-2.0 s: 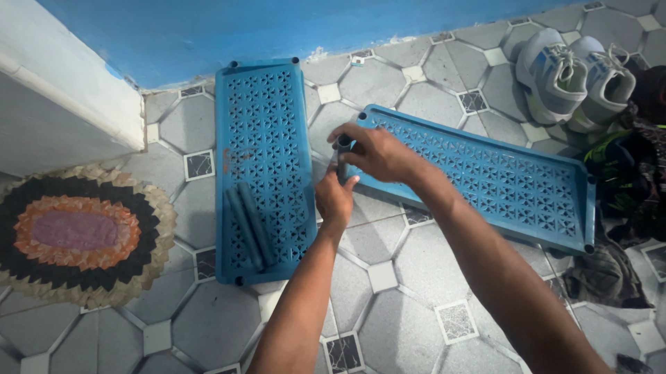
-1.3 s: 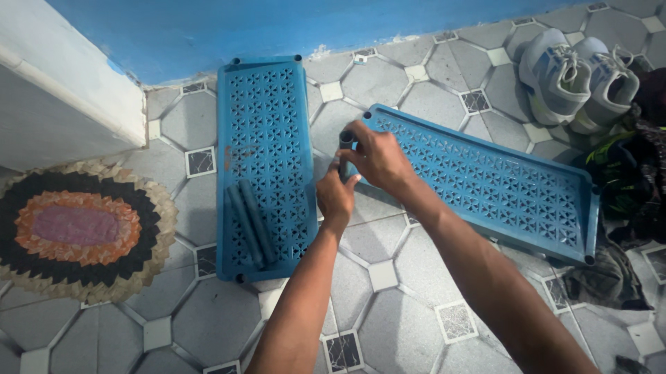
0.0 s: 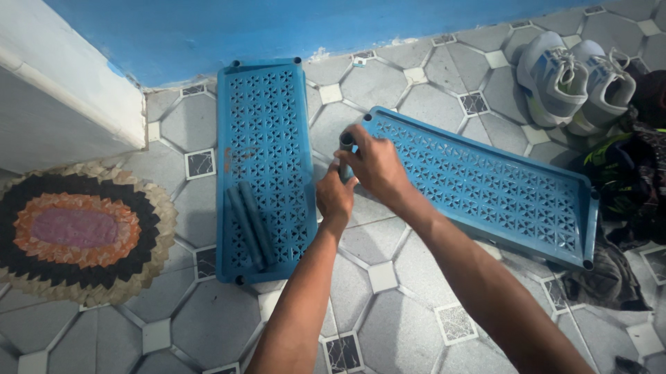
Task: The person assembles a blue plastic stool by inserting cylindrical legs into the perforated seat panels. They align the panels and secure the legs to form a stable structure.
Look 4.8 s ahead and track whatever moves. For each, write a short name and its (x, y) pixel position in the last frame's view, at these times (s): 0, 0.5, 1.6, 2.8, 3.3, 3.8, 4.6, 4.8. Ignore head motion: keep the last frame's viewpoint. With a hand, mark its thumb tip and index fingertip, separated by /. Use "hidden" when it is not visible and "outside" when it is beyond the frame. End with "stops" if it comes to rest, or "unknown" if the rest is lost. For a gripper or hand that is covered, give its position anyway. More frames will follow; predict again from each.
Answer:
blue cylindrical plastic leg: (259, 223) (259, 223) (259, 223) (246, 224) (268, 219) (302, 226) (407, 144) (406, 137)
left hand: (358, 179)/(343, 169) (359, 179)/(341, 165) (355, 180)/(340, 166) (250, 228)/(234, 216) (267, 223)/(262, 229) (306, 207)/(294, 213) (342, 166)/(336, 162) (311, 146)/(320, 144)
right hand: (338, 153)/(346, 135) (340, 155)/(335, 134) (341, 162)/(359, 132) (271, 239)/(268, 228) (278, 233)/(277, 231) (321, 245)/(315, 229) (391, 163)/(395, 155) (390, 152)/(392, 144)

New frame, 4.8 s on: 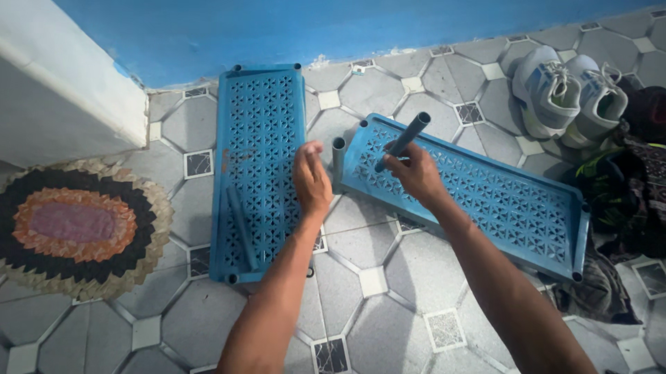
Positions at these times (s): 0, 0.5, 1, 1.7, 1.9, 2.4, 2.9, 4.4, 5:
blue perforated plastic panel: (463, 196) (463, 196) (466, 197) (462, 207) (470, 212) stops
blue cylindrical plastic leg: (338, 165) (338, 165) (338, 165) (336, 200) (340, 209) (345, 210) (341, 204) stops
blue cylindrical plastic leg: (402, 142) (408, 128) (410, 121) (396, 117) (380, 118) (369, 124) (365, 126) stops
left hand: (310, 149)/(319, 147) (343, 135)/(341, 124) (363, 159)/(362, 129) (348, 186)/(355, 158) (353, 182)/(351, 149) (362, 170)/(361, 146) stops
right hand: (386, 157)/(389, 149) (390, 143)/(393, 138) (392, 139)/(395, 136) (379, 138)/(387, 132) (369, 141)/(375, 132) (365, 143)/(369, 136) (363, 146)/(365, 142) (359, 148)/(367, 143) (356, 146)/(363, 141)

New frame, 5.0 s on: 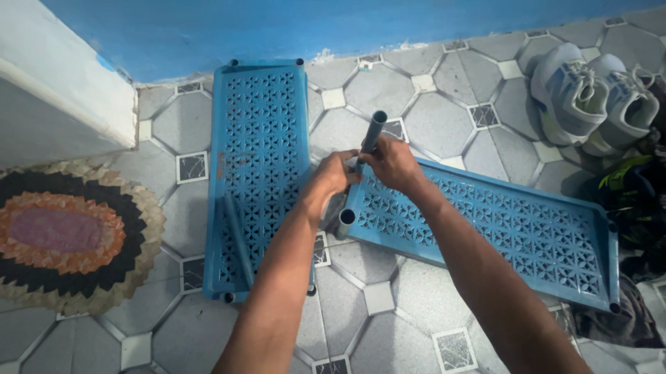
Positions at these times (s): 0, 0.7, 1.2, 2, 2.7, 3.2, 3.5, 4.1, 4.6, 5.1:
left hand: (361, 178)/(360, 153) (364, 177)/(363, 159) (367, 178)/(365, 168) (365, 181)/(364, 165) (363, 179)/(363, 164) (364, 179)/(360, 166) (364, 178)/(363, 163) (364, 178)/(363, 161) (365, 169)/(362, 152) (364, 164)/(362, 155)
right hand: (362, 156)/(369, 150) (356, 104)/(367, 133) (365, 112)/(372, 134) (378, 108)/(372, 130) (364, 149)/(364, 138) (365, 157)/(370, 149) (364, 154)/(371, 145) (366, 158)/(372, 149) (433, 197)/(426, 184) (544, 230)/(578, 219)

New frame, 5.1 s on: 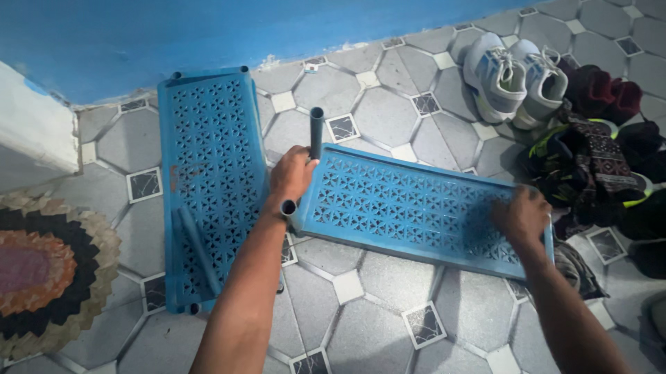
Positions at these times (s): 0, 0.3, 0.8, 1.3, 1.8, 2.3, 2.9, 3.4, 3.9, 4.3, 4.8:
blue perforated plastic panel: (423, 210) (417, 210) (411, 206) (413, 193) (394, 179) stops
blue cylindrical plastic leg: (292, 218) (290, 219) (281, 213) (273, 197) (260, 184) (264, 188) (260, 182) stops
blue cylindrical plastic leg: (316, 134) (311, 133) (304, 129) (296, 107) (277, 98) (274, 93) (280, 102) stops
blue cylindrical plastic leg: (201, 250) (201, 250) (201, 250) (201, 250) (201, 250) (201, 250) (201, 250) (201, 250) (201, 250) (258, 257) (331, 265)
left hand: (317, 162)/(314, 154) (315, 161)/(311, 152) (311, 140)/(299, 120) (305, 97)/(298, 89) (303, 103)/(264, 67) (304, 99)/(276, 66) (286, 118)/(264, 97) (217, 140)/(219, 137) (214, 155)/(218, 154) (245, 126)/(235, 117) (379, 126)/(377, 105)
right hand: (493, 202)/(520, 187) (524, 215)/(549, 207) (531, 212)/(540, 212) (527, 201)/(534, 204) (505, 181)/(513, 185) (487, 184)/(504, 172) (380, 200)/(381, 188) (270, 259)/(258, 241) (201, 318)/(190, 292) (234, 274)/(219, 263) (365, 279)/(356, 267)

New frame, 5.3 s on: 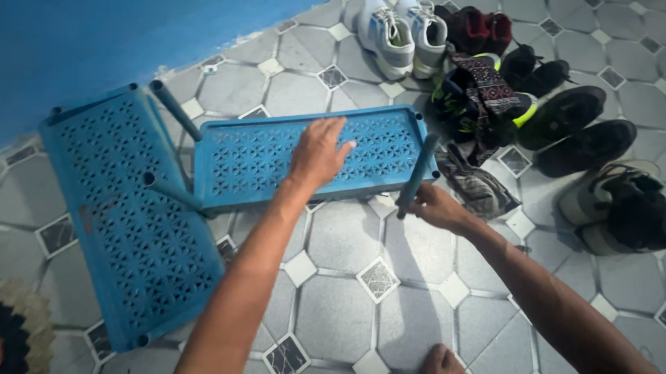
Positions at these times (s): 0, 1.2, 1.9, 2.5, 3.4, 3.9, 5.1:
blue cylindrical plastic leg: (417, 177) (471, 162) (452, 161) (451, 162) (453, 167) stops
left hand: (352, 144)/(343, 120) (407, 187)/(422, 168) (410, 182)/(429, 171) (410, 181)/(430, 171) (413, 182)/(432, 172) stops
right hand: (404, 205)/(403, 200) (452, 175)/(455, 168) (441, 175)/(444, 168) (439, 177)/(445, 175) (461, 151)/(460, 151) (461, 125)/(454, 151) (471, 124)/(458, 148)

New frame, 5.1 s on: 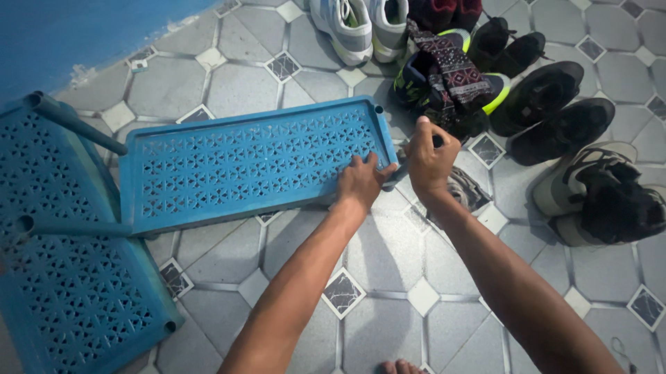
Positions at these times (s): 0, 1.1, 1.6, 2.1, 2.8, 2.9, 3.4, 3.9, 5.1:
blue perforated plastic panel with red stain: (58, 243) (58, 243) (58, 243) (58, 243) (58, 243) (58, 243) (58, 243) (58, 243) (31, 245)
blue cylindrical plastic leg: (412, 163) (409, 158) (411, 159) (408, 158) (407, 156) (408, 153) (412, 139) stops
left hand: (376, 175)/(395, 168) (371, 175)/(392, 170) (395, 168)/(369, 159) (382, 172)/(376, 158) (365, 183)/(372, 163) (356, 189)/(362, 171) (278, 188)/(280, 180) (188, 232)/(183, 229) (132, 351)/(106, 313)
right hand: (424, 116)/(412, 144) (406, 140)/(416, 159) (413, 130)/(406, 152) (404, 138)/(399, 152) (398, 139)/(401, 157) (394, 147)/(408, 149) (358, 187)/(364, 186) (254, 225)/(258, 220) (121, 274)/(118, 285)

